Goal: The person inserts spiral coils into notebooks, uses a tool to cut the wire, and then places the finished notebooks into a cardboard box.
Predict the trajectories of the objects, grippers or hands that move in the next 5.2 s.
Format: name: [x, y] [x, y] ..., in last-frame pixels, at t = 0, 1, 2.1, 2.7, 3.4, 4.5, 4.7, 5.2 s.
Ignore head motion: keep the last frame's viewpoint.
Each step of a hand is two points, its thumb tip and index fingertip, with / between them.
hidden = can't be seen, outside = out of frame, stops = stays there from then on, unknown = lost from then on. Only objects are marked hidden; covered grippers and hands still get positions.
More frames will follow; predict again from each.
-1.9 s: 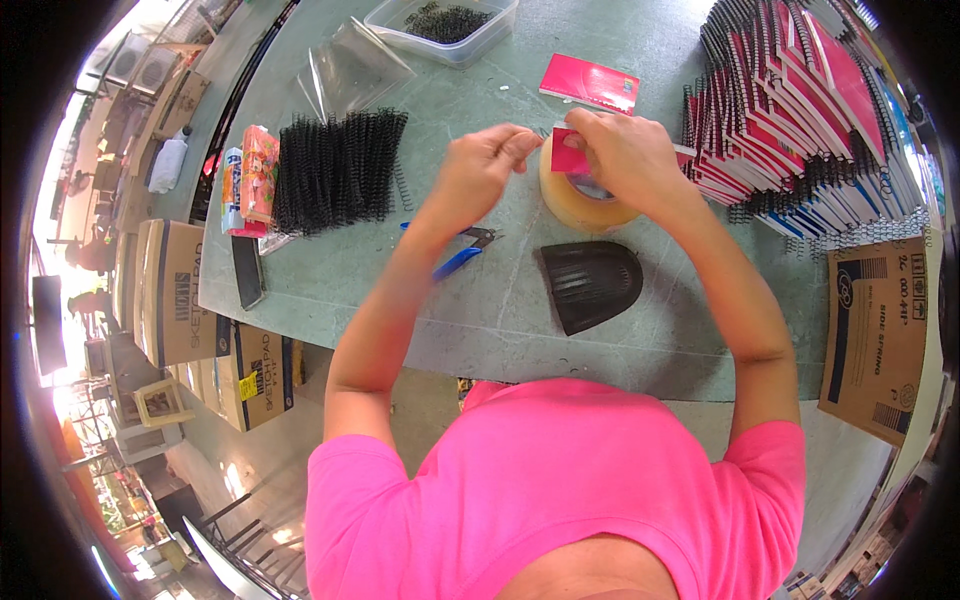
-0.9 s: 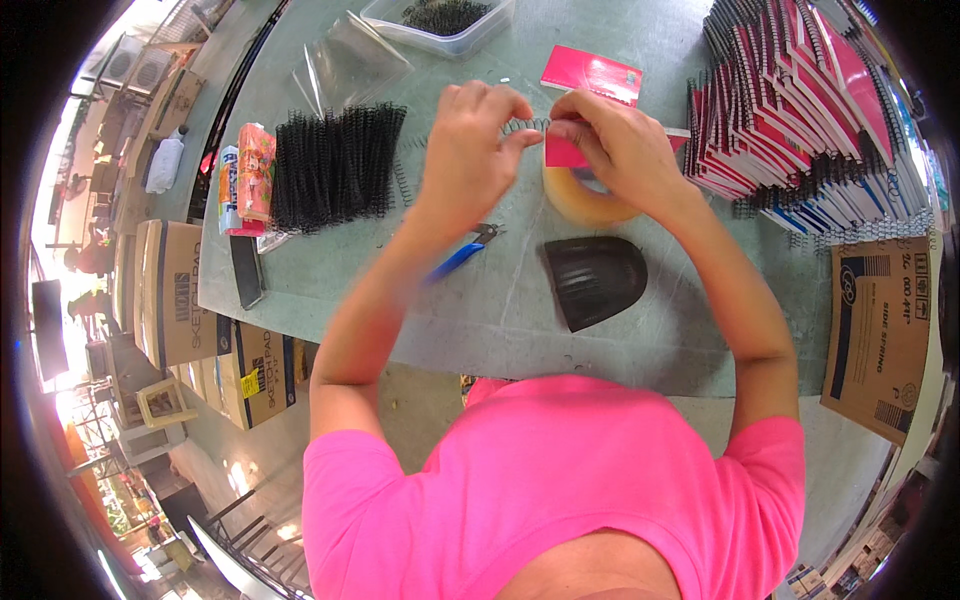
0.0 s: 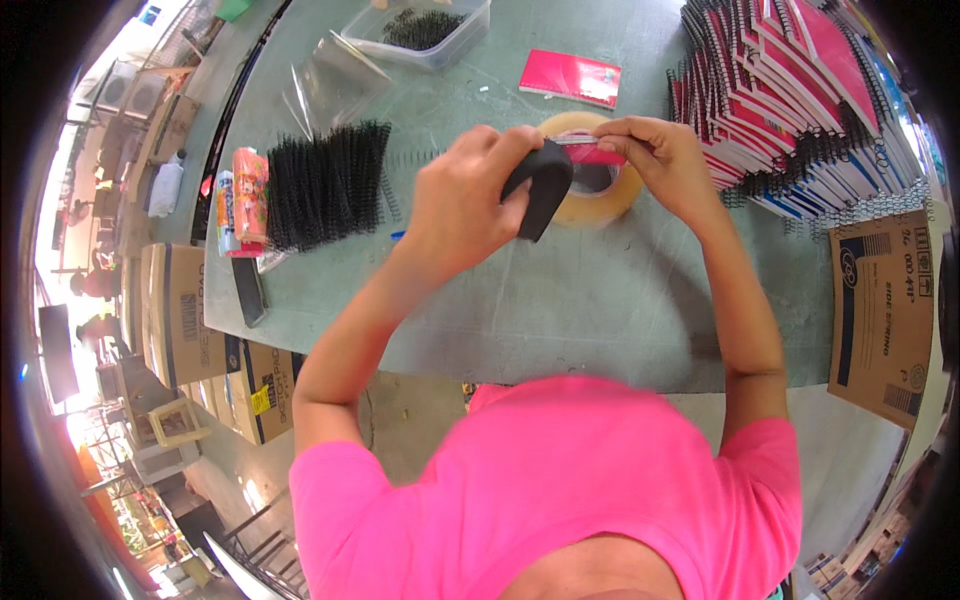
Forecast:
small pink notebook: [593, 150] [607, 152] [609, 156] [607, 163] [589, 156] [609, 165] [595, 164] [608, 173]
black spiral coil: [483, 147] hidden hidden [541, 145] [525, 124] [534, 146] [536, 151] [554, 156]
black curved rubber pad: [540, 183] [578, 147] [585, 146] [579, 257] [591, 269] [588, 140] [612, 199] [589, 290]
left hand: [512, 176]/[524, 140] [559, 125]/[571, 92] [570, 134]/[583, 99] [605, 163]/[610, 128] [610, 256]/[601, 217] [565, 127]/[572, 85] [588, 178]/[601, 144] [607, 178]/[620, 155]
right hand: [604, 138]/[597, 131] [620, 150]/[611, 132] [628, 153]/[624, 138] [617, 168]/[607, 144] [636, 156]/[623, 141] [662, 156]/[634, 146] [665, 161]/[638, 147] [627, 181]/[638, 154]

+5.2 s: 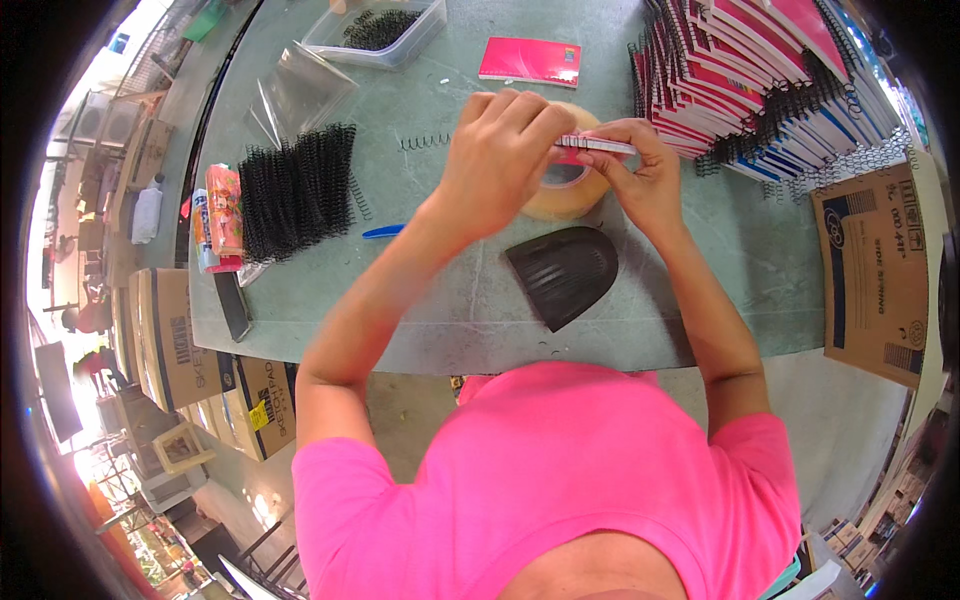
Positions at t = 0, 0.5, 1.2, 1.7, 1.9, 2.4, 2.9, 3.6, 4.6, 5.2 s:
small pink notebook: [562, 150] [572, 141] [578, 130] [557, 140] [558, 128] [544, 138] [548, 132] [548, 135] [547, 174] [554, 195]
black spiral coil: [502, 139] [501, 123] [527, 113] [509, 115] [501, 117] [508, 132] [516, 118] [529, 115] [516, 146] [519, 172]
left hand: [559, 155]/[569, 129] [558, 144]/[554, 132] [571, 129]/[566, 105] [537, 132]/[531, 106] [550, 130]/[547, 106] [561, 130]/[552, 100] [563, 124]/[557, 95] [570, 130]/[579, 96] [602, 162]/[610, 138] [601, 177]/[611, 165]
right hand: [583, 156]/[591, 127] [602, 140]/[588, 123] [598, 117]/[590, 103] [579, 117]/[574, 105] [577, 132]/[568, 112] [585, 121]/[571, 108] [588, 132]/[580, 110] [594, 147]/[580, 143] [606, 162]/[594, 171] [632, 168]/[603, 177]

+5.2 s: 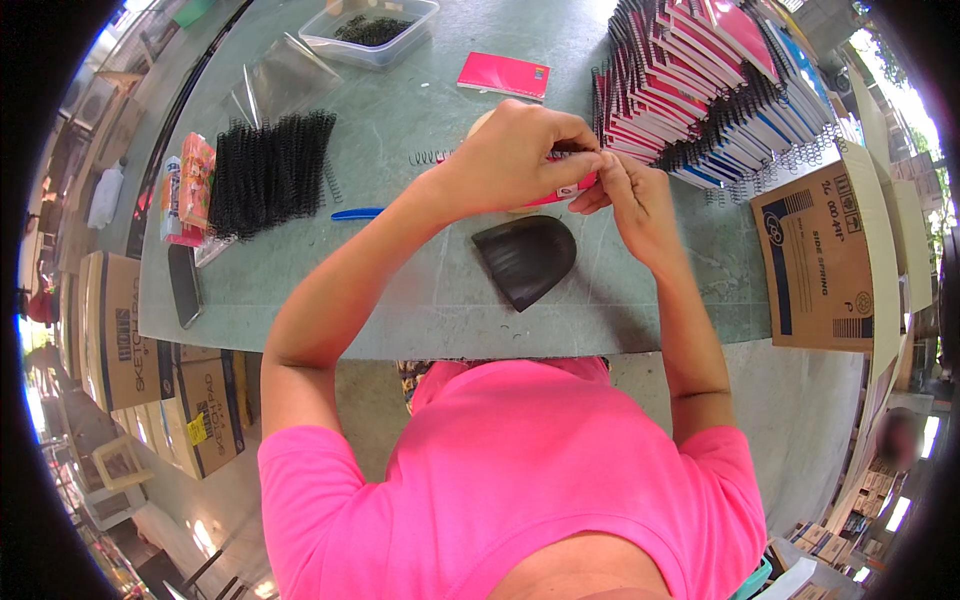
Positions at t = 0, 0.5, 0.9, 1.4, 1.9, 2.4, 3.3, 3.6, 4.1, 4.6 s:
small pink notebook: [531, 177] [534, 175] [560, 155] [727, 11] hidden hidden hidden hidden hidden hidden
black spiral coil: [504, 153] [518, 143] [557, 134] hidden hidden hidden hidden hidden hidden hidden
small pink notebook: [504, 76] [504, 76] [504, 76] [504, 76] [511, 84] [515, 74] [522, 121] [514, 130] [521, 134] [526, 137]
black spiral coil: hidden hidden hidden hidden hidden hidden [348, 140] [380, 138] [431, 132] [429, 128]
left hand: [576, 160]/[583, 152] [579, 164]/[584, 150] [580, 131]/[577, 96] [478, 87]/[477, 82] [463, 95]/[468, 87] [478, 91]/[476, 83] [343, 158]/[334, 156] [390, 140]/[398, 127] [470, 134]/[467, 113] [465, 123]/[464, 128]
right hand: [601, 157]/[573, 168] [587, 180]/[591, 164] [613, 158]/[604, 145] [714, 20]/[721, 9] [749, 394]/[733, 314] [766, 442]/[790, 364] [528, 114]/[538, 110] [506, 112]/[499, 101] [508, 115]/[495, 111] [509, 119]/[494, 111]

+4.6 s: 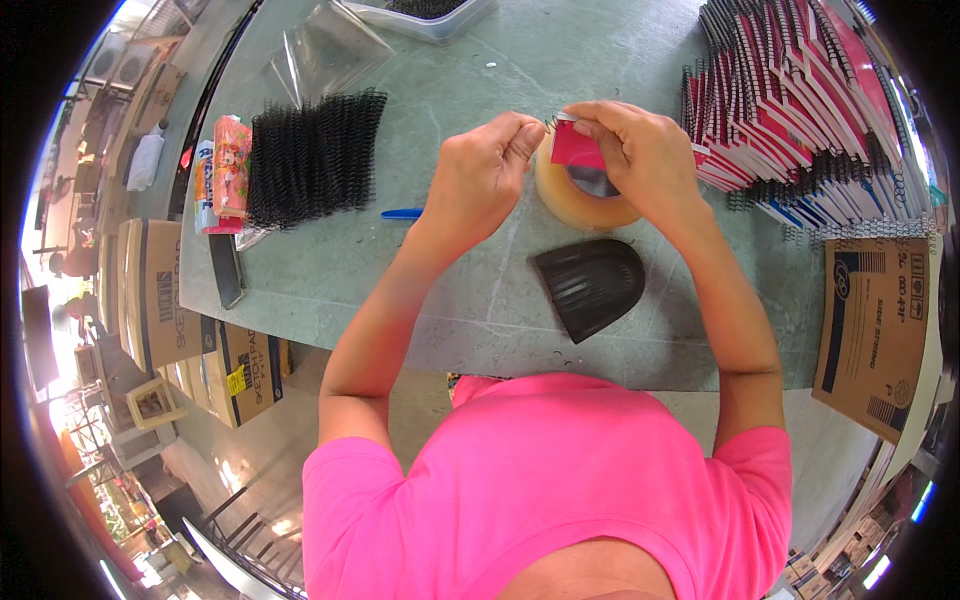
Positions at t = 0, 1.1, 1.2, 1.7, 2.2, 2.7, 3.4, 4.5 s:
small pink notebook: [607, 147] [614, 150] [618, 149] [614, 158] [631, 161] [662, 166] [666, 170] [648, 174]
black spiral coil: [495, 130] [498, 110] [505, 124] [499, 108] [542, 116] [544, 105] [533, 123] [550, 124]
black curved rubber pad: [590, 286] [598, 299] [595, 228] [555, 203] [577, 217] [592, 191] [593, 286] [593, 286]
left hand: [539, 130]/[536, 132] [589, 276]/[596, 244] [561, 212]/[566, 168] [534, 164]/[554, 136] [571, 190]/[588, 165] [584, 166]/[603, 131] [632, 218]/[645, 186] [604, 155]/[597, 133]
right hand: [590, 128]/[573, 115] [639, 138]/[636, 120] [635, 137]/[630, 119] [628, 141]/[624, 125] [633, 148]/[634, 136] [658, 159]/[655, 141] [656, 167]/[657, 152] [639, 176]/[634, 153]

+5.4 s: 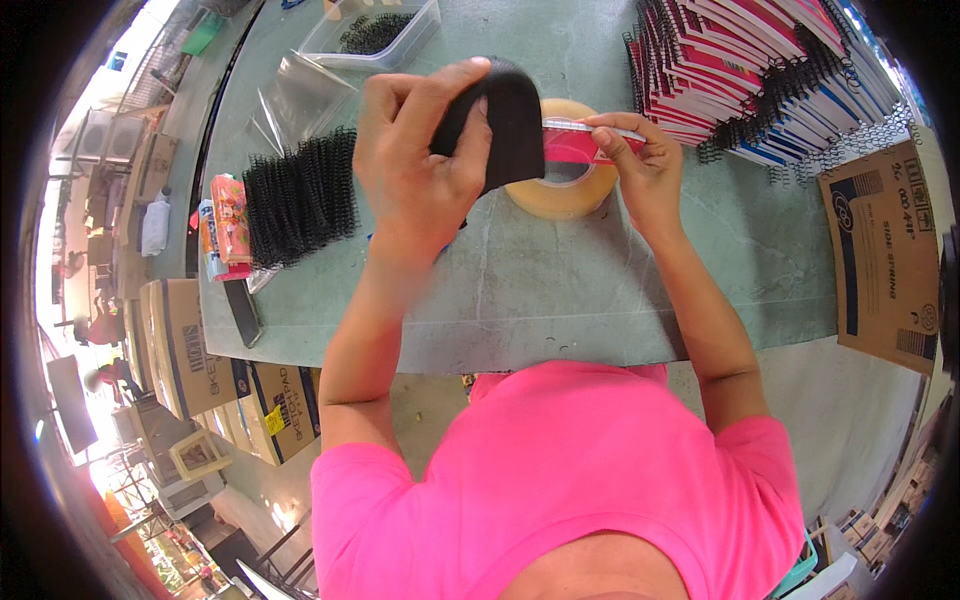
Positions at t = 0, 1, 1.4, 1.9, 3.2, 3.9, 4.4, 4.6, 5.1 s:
black spiral coil: hidden [487, 132] [480, 139] [470, 138] [512, 128] [541, 122] [558, 122] [561, 115] [547, 132]
black curved rubber pad: [495, 127] [525, 250] [525, 250] [561, 264] [572, 185] [595, 265] stops
left hand: [495, 120]/[500, 84] [547, 137]/[540, 113] [556, 150]/[542, 128] [561, 248]/[564, 203] [576, 145]/[591, 121] [613, 245]/[611, 220] [606, 144]/[608, 123] [636, 159]/[646, 137] [629, 153]/[644, 136]
right hand: [590, 132]/[584, 127] [605, 131]/[595, 124] [602, 130]/[591, 127] [600, 129]/[594, 125] [646, 123]/[611, 106] [601, 142]/[592, 119] [625, 166]/[622, 156] stops

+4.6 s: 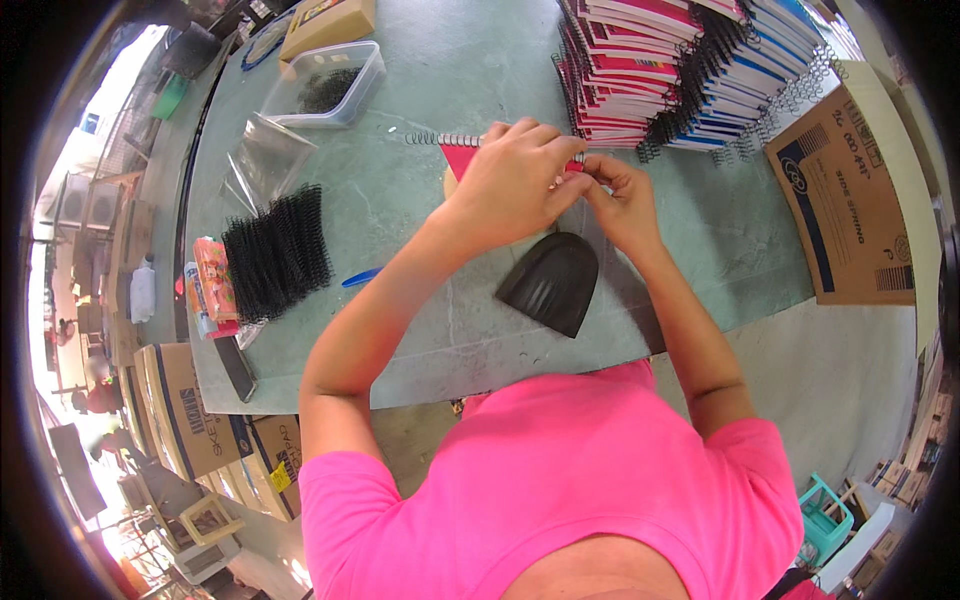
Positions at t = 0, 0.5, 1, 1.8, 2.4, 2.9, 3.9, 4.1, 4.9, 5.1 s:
small pink notebook: [511, 163] [510, 183] [493, 199] outside hidden hidden hidden hidden hidden hidden
black spiral coil: [495, 142] [483, 160] [473, 159] outside hidden hidden hidden hidden hidden hidden
left hand: [569, 169]/[576, 147] [558, 165]/[571, 147] [524, 163]/[528, 142] unknown
right hand: [569, 177]/[564, 169] [564, 175]/[557, 167] [544, 175]/[539, 159] [761, 164]/[762, 117] unknown

